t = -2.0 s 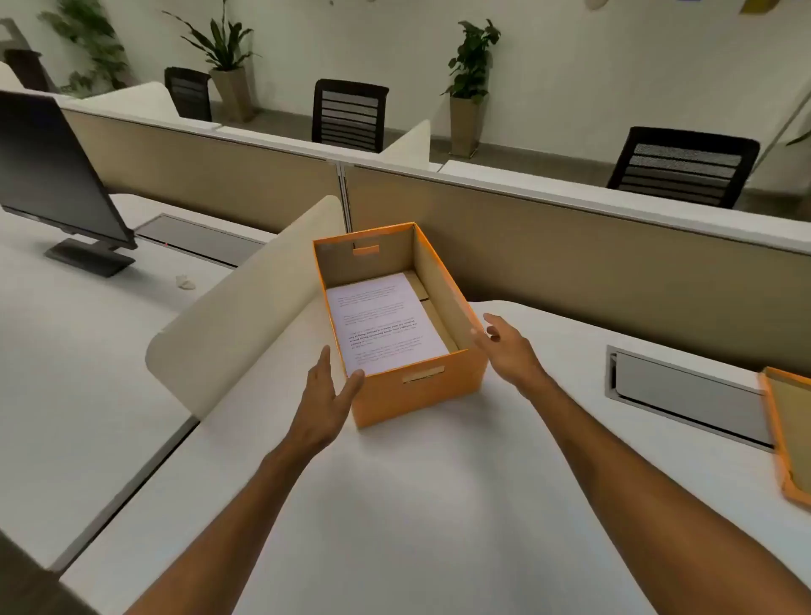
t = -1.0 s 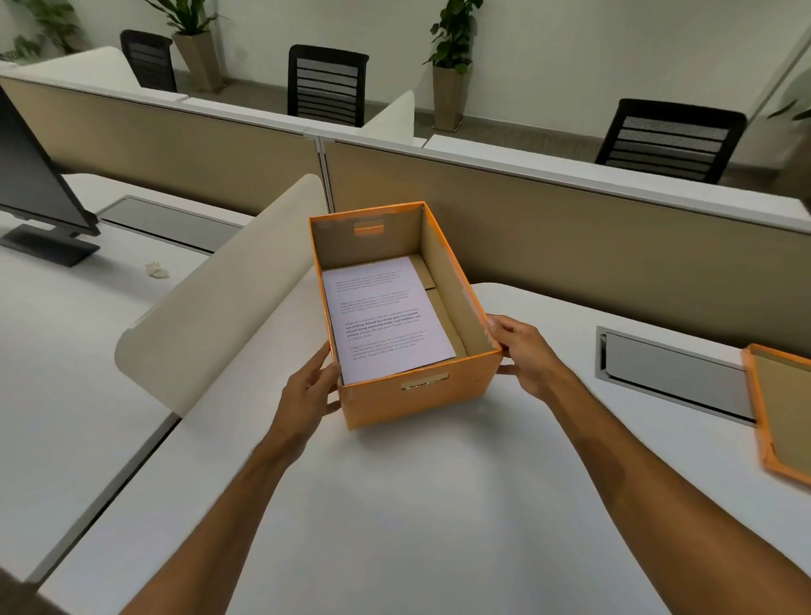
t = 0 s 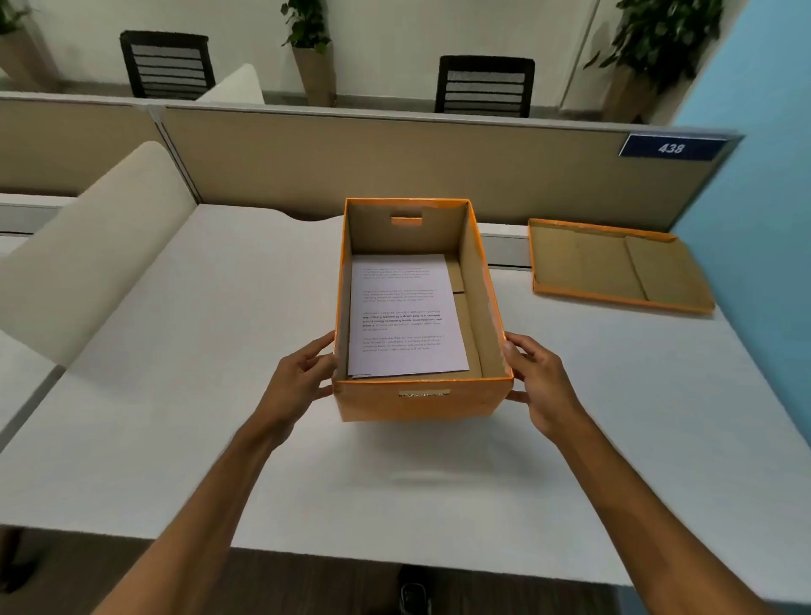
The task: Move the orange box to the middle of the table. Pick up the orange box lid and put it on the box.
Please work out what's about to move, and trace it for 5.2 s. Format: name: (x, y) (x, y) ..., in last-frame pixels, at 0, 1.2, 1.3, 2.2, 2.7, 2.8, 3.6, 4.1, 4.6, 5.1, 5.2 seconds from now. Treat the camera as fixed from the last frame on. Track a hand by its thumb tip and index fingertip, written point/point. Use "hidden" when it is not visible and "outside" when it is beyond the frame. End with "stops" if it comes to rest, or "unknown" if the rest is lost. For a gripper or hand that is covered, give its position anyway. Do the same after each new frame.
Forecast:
orange cardboard box: (418, 311) (447, 387) (446, 386) (380, 378) stops
orange box lid: (617, 265) (617, 265) (617, 265) (617, 265) (617, 265) (617, 265) (612, 265) (610, 264) (617, 244) (650, 214) (656, 211)
left hand: (337, 353)/(338, 329) (351, 465)/(350, 430) (350, 464)/(349, 429) (597, 414)/(601, 393) (670, 353)/(652, 326) (660, 340)/(640, 314) (575, 281)/(547, 269) (569, 272)/(544, 263) (601, 245)/(564, 219) (686, 202)/(639, 159) (706, 197)/(656, 150)
right hand: (507, 340)/(496, 332) (546, 469)/(536, 450) (546, 470)/(537, 451) (693, 427)/(689, 404) (765, 374)/(761, 355) (761, 360)/(758, 344) (693, 303)/(718, 299) (704, 302)/(714, 293) (728, 304)/(732, 297) (723, 308)/(751, 278) (726, 314)/(751, 287)

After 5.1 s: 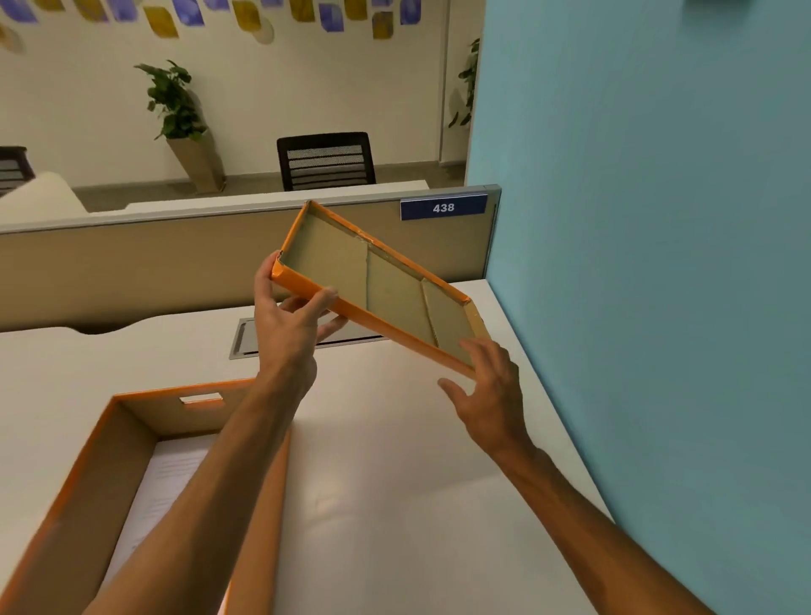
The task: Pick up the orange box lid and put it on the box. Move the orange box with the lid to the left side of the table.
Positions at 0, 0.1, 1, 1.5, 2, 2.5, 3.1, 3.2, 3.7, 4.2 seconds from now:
orange box lid: (378, 289) (371, 288) (349, 300) (212, 400) (144, 496) (149, 518) (151, 525) (153, 525) (160, 522) (185, 515)
left hand: (337, 294)/(288, 256) (326, 293)/(272, 252) (219, 422)/(199, 383) outside/(16, 483) outside outside outside outside outside (24, 493)/(50, 488)
right hand: (437, 381)/(461, 343) (435, 389)/(455, 355) (403, 399)/(442, 354) (249, 495)/(298, 444) (176, 575)/(226, 524) (181, 602)/(225, 556) (189, 614)/(222, 567) (187, 614)/(225, 564) (193, 610)/(241, 556) (236, 447)/(248, 446)

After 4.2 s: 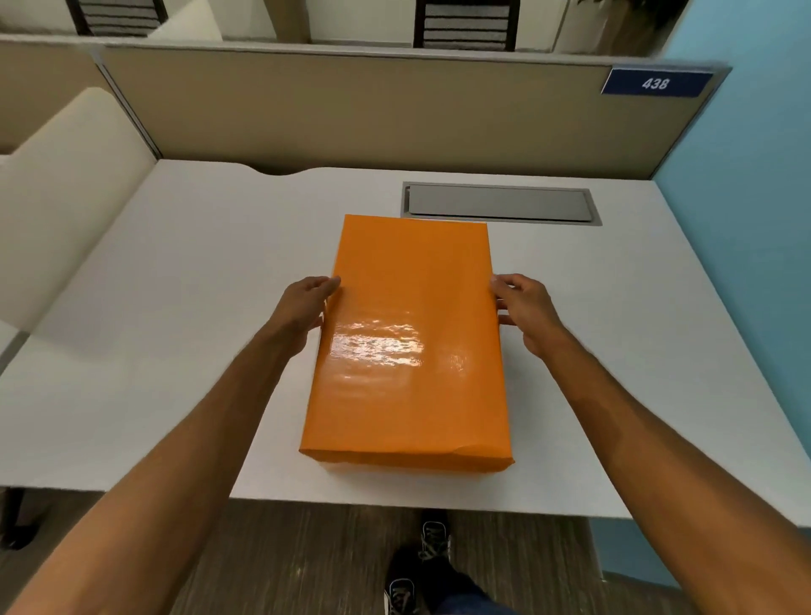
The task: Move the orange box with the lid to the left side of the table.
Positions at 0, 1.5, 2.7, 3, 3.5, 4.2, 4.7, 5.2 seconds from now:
orange cardboard box: (405, 464) (404, 464) (364, 405) (305, 384) (162, 310) (135, 265) (141, 252) (135, 248)
orange box lid: (412, 330) (410, 333) (343, 269) (281, 253) (156, 197) (136, 170) (144, 160) (140, 157)
left hand: (337, 274)/(333, 280) (334, 328)/(322, 320) (269, 295)/(247, 272) (202, 278)/(185, 259) (72, 208)/(75, 197) (75, 177)/(76, 170) (84, 164)/(85, 159) (87, 159)/(68, 143)
right hand: (493, 275)/(490, 279) (485, 327)/(495, 314) (418, 274)/(431, 250) (353, 255)/(371, 234) (216, 201)/(252, 192) (186, 178)/(215, 170) (190, 167)/(219, 162) (194, 164)/(223, 163)

